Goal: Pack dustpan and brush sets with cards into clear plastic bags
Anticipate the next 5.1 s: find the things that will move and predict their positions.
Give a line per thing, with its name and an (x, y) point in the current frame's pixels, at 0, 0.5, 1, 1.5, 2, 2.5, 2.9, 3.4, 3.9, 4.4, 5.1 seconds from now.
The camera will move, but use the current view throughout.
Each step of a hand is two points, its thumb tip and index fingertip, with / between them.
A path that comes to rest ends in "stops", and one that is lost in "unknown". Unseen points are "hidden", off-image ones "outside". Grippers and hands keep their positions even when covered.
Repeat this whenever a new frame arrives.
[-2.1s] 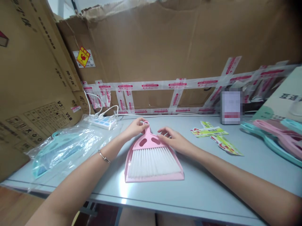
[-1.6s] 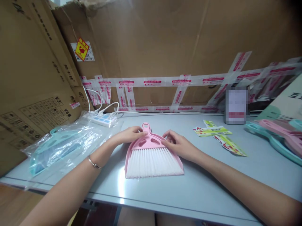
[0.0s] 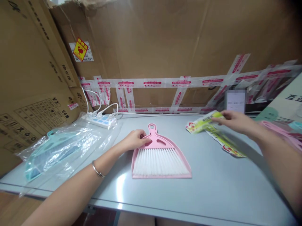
pink dustpan and brush set: (159, 156) (159, 148) (159, 148) (158, 148) (159, 148) (166, 146) stops
yellow-green product card: (204, 122) (158, 160) (164, 156) (159, 158) (163, 158) (172, 154) stops
clear plastic bag: (80, 139) (80, 139) (80, 139) (80, 139) (79, 140) (184, 119) (179, 111) (176, 112) (189, 113) (187, 101) (176, 128)
left hand: (152, 141)/(146, 142) (152, 139)/(146, 140) (151, 139)/(145, 140) (141, 126)/(135, 126) (113, 117)/(116, 117) (162, 149)/(160, 151) (153, 134)/(152, 138) (171, 153)/(167, 128) (158, 132)/(168, 126) (171, 142)/(157, 116) (160, 135)/(159, 137)
right hand: (208, 117)/(215, 122) (164, 148)/(168, 148) (172, 141)/(173, 129) (164, 150)/(166, 152) (167, 144)/(167, 148) (207, 114)/(177, 117) (182, 127)/(178, 117) (178, 128)/(178, 121) (181, 136)/(175, 126) (187, 127)/(181, 129) (181, 136)/(172, 138)

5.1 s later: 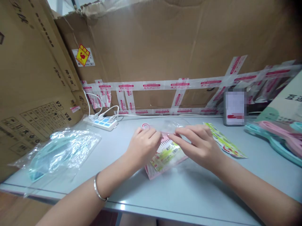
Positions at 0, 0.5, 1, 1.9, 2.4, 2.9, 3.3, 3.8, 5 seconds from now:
pink dustpan and brush set: (162, 148) (160, 148) (165, 142) (167, 148) (161, 143) (162, 136) (161, 136) (164, 137) (158, 134)
yellow-green product card: (164, 156) (165, 157) (165, 146) (166, 143) (166, 140) (167, 134) (163, 139) (166, 138) (160, 131)
clear plastic bag: (172, 129) (133, 113) (131, 114) (154, 128) (150, 122) (146, 119) (151, 120) (155, 124) (158, 129)
left hand: (159, 136)/(158, 138) (120, 115)/(122, 111) (119, 116)/(122, 112) (143, 134)/(143, 135) (153, 136)/(154, 135) (133, 119)/(134, 116) (153, 131)/(146, 123) (157, 141)/(157, 136) (150, 132)/(152, 133)
right hand: (179, 137)/(170, 139) (173, 145)/(178, 139) (175, 138)/(177, 135) (176, 142)/(171, 135) (170, 136)/(166, 133) (172, 135)/(171, 130) (171, 137)/(170, 131) (174, 131)/(176, 130) (175, 138)/(170, 131)

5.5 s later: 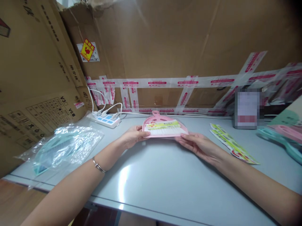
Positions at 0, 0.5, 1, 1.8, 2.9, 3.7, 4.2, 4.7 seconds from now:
pink dustpan and brush set: (163, 126) (164, 124) (166, 126) (162, 129) (164, 131) (178, 131) (182, 129) (182, 129)
yellow-green product card: (163, 126) (165, 125) (168, 127) (163, 132) (164, 135) (179, 131) (182, 130) (182, 130)
clear plastic bag: (163, 127) (164, 128) (167, 130) (162, 133) (164, 135) (179, 133) (184, 134) (184, 134)
yellow-green product cards: (233, 144) (233, 144) (233, 144) (233, 144) (233, 144) (233, 144) (233, 144) (245, 147)
left hand: (154, 135)/(152, 129) (149, 130)/(149, 133) (157, 154)/(160, 129) (147, 132)/(147, 131) (152, 132)/(148, 121) (150, 129)/(148, 125) (149, 130)/(151, 132) (148, 129)/(148, 136)
right hand: (180, 137)/(179, 135) (180, 133)/(182, 140) (183, 134)/(185, 140) (179, 136)/(179, 133) (181, 135)/(179, 131) (197, 127)/(195, 123) (220, 120)/(226, 120) (226, 140)/(236, 140)

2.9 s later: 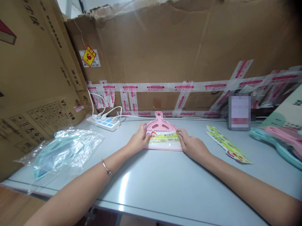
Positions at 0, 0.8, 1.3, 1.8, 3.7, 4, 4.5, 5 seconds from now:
pink dustpan and brush set: (163, 134) (176, 133) (180, 131) (180, 131) (178, 133) (181, 132) (191, 124) (213, 106)
yellow-green product card: (163, 137) (178, 134) (181, 132) (181, 132) (180, 134) (182, 132) (192, 125) (213, 110)
clear plastic bag: (163, 137) (177, 136) (182, 136) (182, 136) (179, 136) (182, 134) (192, 126) (213, 109)
clear plastic bag: (66, 151) (66, 151) (66, 151) (66, 151) (49, 148) (99, 103) (156, 138) (156, 138)
yellow-green product cards: (228, 145) (228, 145) (228, 145) (238, 147) (249, 149) stops
left hand: (152, 134)/(148, 124) (150, 132)/(148, 127) (149, 133)/(151, 134) (149, 131)/(148, 139) (87, 132)/(86, 129) (107, 114)/(111, 115) (115, 140)/(114, 124) (104, 130)/(107, 130)
right hand: (180, 137)/(177, 133) (195, 129)/(192, 125) (216, 122)/(221, 123) (223, 142)/(231, 142) (187, 134)/(190, 133) (192, 128)/(193, 128) (203, 120)/(206, 120) (233, 108)/(243, 105)

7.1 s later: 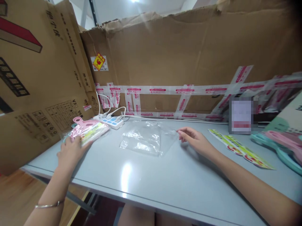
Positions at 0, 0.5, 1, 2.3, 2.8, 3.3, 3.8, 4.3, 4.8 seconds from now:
clear plastic bag: (147, 138) (139, 135) stops
bagged teal dustpan set: hidden hidden hidden (174, 141) (139, 124) (86, 126) (89, 124) stops
pink dustpan: (288, 141) hidden hidden hidden (182, 140) (178, 138) (174, 138) (171, 140) (161, 154)
pink brush with white bristles: hidden hidden hidden hidden (183, 142) (180, 140) (176, 141) (176, 143) (168, 151)
left hand: (91, 141)/(81, 141) (116, 122)/(118, 122) (132, 125)/(132, 129) (171, 138)/(169, 141) (123, 124)/(123, 125) (78, 126)/(71, 127) (99, 116)/(98, 113) (173, 140)/(168, 119) (161, 133)/(162, 132)

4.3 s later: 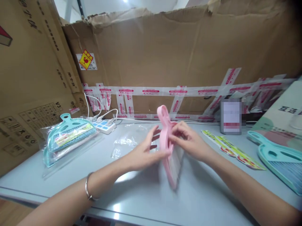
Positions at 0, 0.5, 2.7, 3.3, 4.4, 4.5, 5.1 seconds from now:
pink dustpan: (167, 148) (157, 165) (150, 136) stops
pink brush with white bristles: (173, 151) (164, 163) (184, 149) stops
teal dustpan: (282, 159) (282, 159) (216, 128) (154, 154) (139, 161) (144, 163) (156, 152)
teal brush with blue bristles: (286, 164) (286, 164) (227, 132) (165, 143) (182, 149) (188, 147) (188, 147)
left hand: (169, 148)/(163, 124) (156, 141)/(157, 139) (149, 137)/(152, 124) (147, 131)/(146, 128) (138, 130)/(138, 128) (140, 129)/(142, 128) (148, 141)/(147, 137)
right hand: (169, 135)/(172, 138) (163, 149)/(168, 152) (217, 114)/(228, 106) (164, 130)/(174, 125) (174, 130)/(173, 130) (164, 137)/(162, 137) (173, 129)/(172, 130)

